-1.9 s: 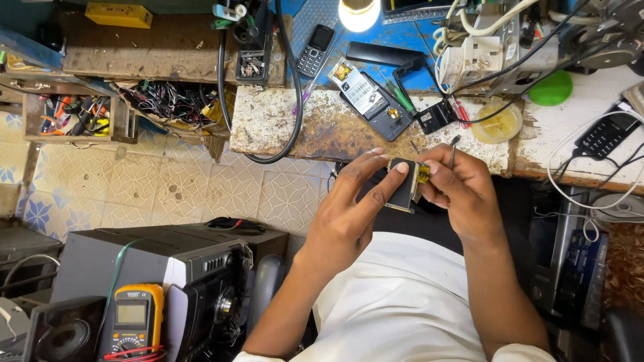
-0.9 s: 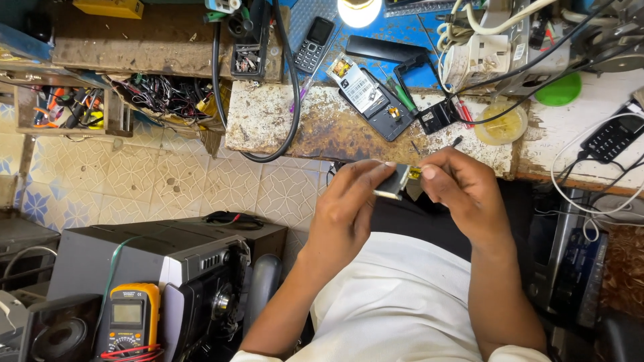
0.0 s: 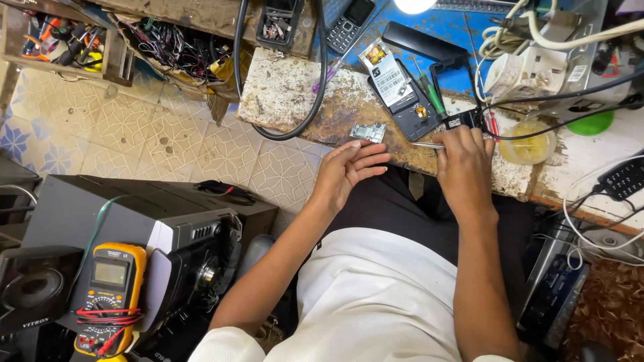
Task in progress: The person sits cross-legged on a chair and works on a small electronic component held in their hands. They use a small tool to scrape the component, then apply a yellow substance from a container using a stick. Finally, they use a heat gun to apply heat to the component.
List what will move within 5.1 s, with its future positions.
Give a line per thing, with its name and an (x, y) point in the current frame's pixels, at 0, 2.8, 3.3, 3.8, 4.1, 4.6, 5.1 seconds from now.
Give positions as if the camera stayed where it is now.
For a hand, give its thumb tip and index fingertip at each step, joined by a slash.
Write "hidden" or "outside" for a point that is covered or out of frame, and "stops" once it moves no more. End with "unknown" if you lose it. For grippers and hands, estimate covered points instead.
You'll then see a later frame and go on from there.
round tub of yellow flux: (526, 143) hidden hidden (450, 161) (391, 154) (370, 148) (366, 148)
thin wooden stick: hidden hidden hidden hidden (391, 163) (362, 162) (357, 161)
left hand: (358, 146)/(371, 144) (343, 143)/(360, 142) (345, 144)/(361, 142) (352, 142)/(363, 138) (366, 147)/(397, 140) (347, 137)/(379, 140) (342, 134)/(376, 144)

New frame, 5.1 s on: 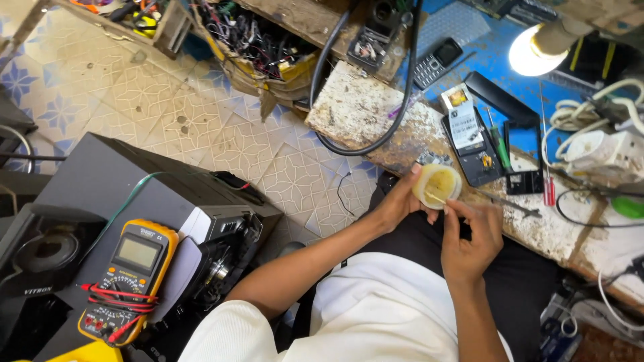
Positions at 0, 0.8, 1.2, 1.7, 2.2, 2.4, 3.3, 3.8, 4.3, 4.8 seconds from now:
round tub of yellow flux: (438, 186) (437, 192) (438, 192) (437, 189) (442, 193) (443, 193) (391, 161) (405, 160) stops
thin wooden stick: (438, 199) (453, 195) (452, 197) (457, 198) (452, 199) (454, 197) (451, 184) (445, 169) (439, 172) (437, 169)
left hand: (417, 167)/(447, 184) (415, 164)/(451, 196) (420, 166)/(446, 202) (417, 164)/(444, 200) (427, 169)/(441, 206) (429, 169)/(441, 208) (363, 155)/(405, 153) (379, 150)/(415, 145) (387, 146)/(421, 151) (387, 147)/(420, 150)
right hand: (451, 201)/(451, 195) (465, 203)/(465, 195) (467, 202)/(459, 198) (473, 205)/(466, 200) (469, 206)/(462, 201) (471, 206)/(465, 199) (463, 191)/(464, 189) (450, 176)/(452, 174) (448, 178)/(449, 176) (446, 175)/(446, 172)

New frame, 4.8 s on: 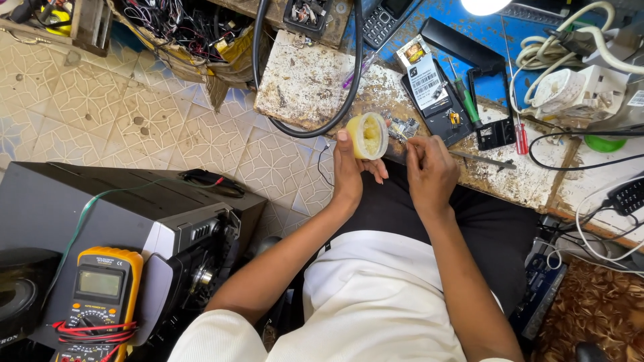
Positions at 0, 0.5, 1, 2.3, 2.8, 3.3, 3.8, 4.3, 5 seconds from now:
small phone circuit board with screen: (402, 128) (402, 128) (402, 128) (402, 128) (402, 128) (402, 128) (402, 133) (396, 132) (400, 143)
round tub of yellow flux: (366, 137) (367, 136) (366, 137) (326, 96) (321, 93) stops
thin wooden stick: (401, 139) (403, 139) (407, 138) (419, 134) (424, 135) (426, 133) (428, 135) (430, 138) (425, 157)
left hand: (338, 128)/(378, 123) (338, 127)/(377, 125) (335, 125)/(380, 136) (337, 113)/(310, 76) (337, 120)/(316, 83) (402, 146)/(412, 110) (402, 149)/(406, 111) (399, 146)/(393, 104) (390, 150)/(398, 135)
right hand: (412, 143)/(410, 141) (413, 144)/(413, 141) (416, 144)/(415, 140) (430, 143)/(428, 142) (434, 143)/(432, 141) (438, 142)/(436, 141) (438, 144)/(436, 141) (441, 146)/(438, 144) (440, 162)/(436, 160)

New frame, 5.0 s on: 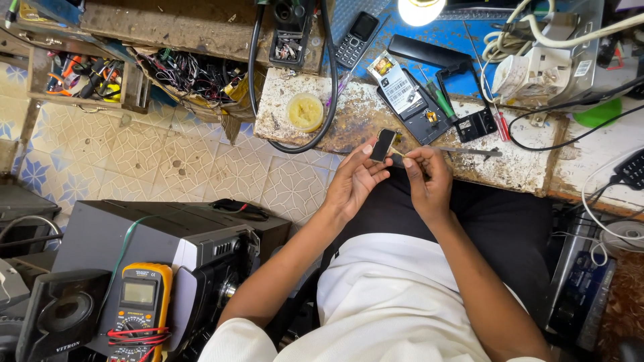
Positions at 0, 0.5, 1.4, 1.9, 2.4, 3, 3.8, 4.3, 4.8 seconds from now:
thin wooden stick: (397, 153) (405, 147) (385, 160) (394, 151) (404, 147) (399, 150) (391, 154) (390, 155) (382, 162)
left hand: (368, 152)/(377, 138) (375, 156)/(388, 143) (368, 153)/(382, 143) (370, 153)/(383, 141) (373, 155)/(385, 143) (376, 159)/(388, 147) (370, 154)/(381, 142) stops
right hand: (412, 155)/(409, 154) (416, 153)/(415, 150) (397, 164)/(397, 162) (409, 155)/(407, 152) (416, 153)/(418, 151) (410, 157)/(412, 155) (403, 160)/(404, 158) (401, 163)/(402, 160) (395, 165)/(396, 162)

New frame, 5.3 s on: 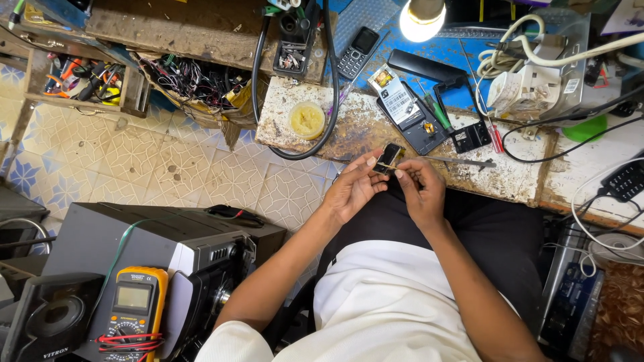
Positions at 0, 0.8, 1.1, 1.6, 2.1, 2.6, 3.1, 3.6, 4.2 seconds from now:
small phone circuit board with screen: (388, 159) (390, 161) (388, 160) (387, 160) (381, 154) (382, 155) (380, 152) stops
thin wooden stick: (387, 166) (409, 155) (399, 157) (403, 158) (400, 159) (393, 163) (384, 170) (391, 165) (380, 169)
left hand: (372, 162)/(383, 151) (376, 165)/(386, 154) (373, 163)/(384, 153) (372, 163)/(383, 152) (368, 159)/(378, 148) (369, 161)/(378, 150) (365, 158)/(376, 147) (364, 157)/(372, 143) (361, 156)/(370, 143)
right hand: (400, 167)/(398, 164) (419, 160)/(419, 157) (412, 165)/(412, 163) (413, 165)/(413, 162) (411, 168)/(410, 165) (404, 168)/(404, 165) (396, 175)/(396, 173) (403, 170)/(402, 167) (396, 174)/(396, 172)

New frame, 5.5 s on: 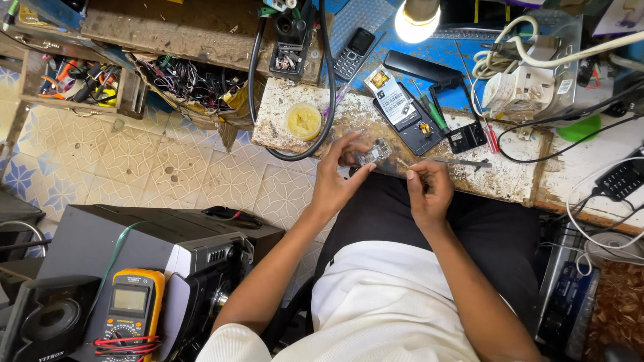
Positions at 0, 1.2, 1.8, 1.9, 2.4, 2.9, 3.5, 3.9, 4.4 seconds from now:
thin wooden stick: (404, 163) (398, 154) (400, 151) (399, 148) (325, 122) hidden hidden hidden hidden
left hand: (374, 165)/(359, 131) (377, 168)/(368, 131) (369, 162)/(359, 126) (368, 161)/(359, 127) (361, 160)/(353, 129) (349, 159)/(349, 138) (344, 151)/(342, 137) (344, 149)/(343, 136) (332, 150)/(334, 134)
right hand: (413, 168)/(411, 167) (412, 163)/(410, 159) (413, 160)/(412, 157) (410, 155)/(408, 153) (338, 123)/(336, 119) (301, 122)/(304, 120) (364, 9)/outside (335, 10)/(335, 0) (334, 32)/(334, 28)

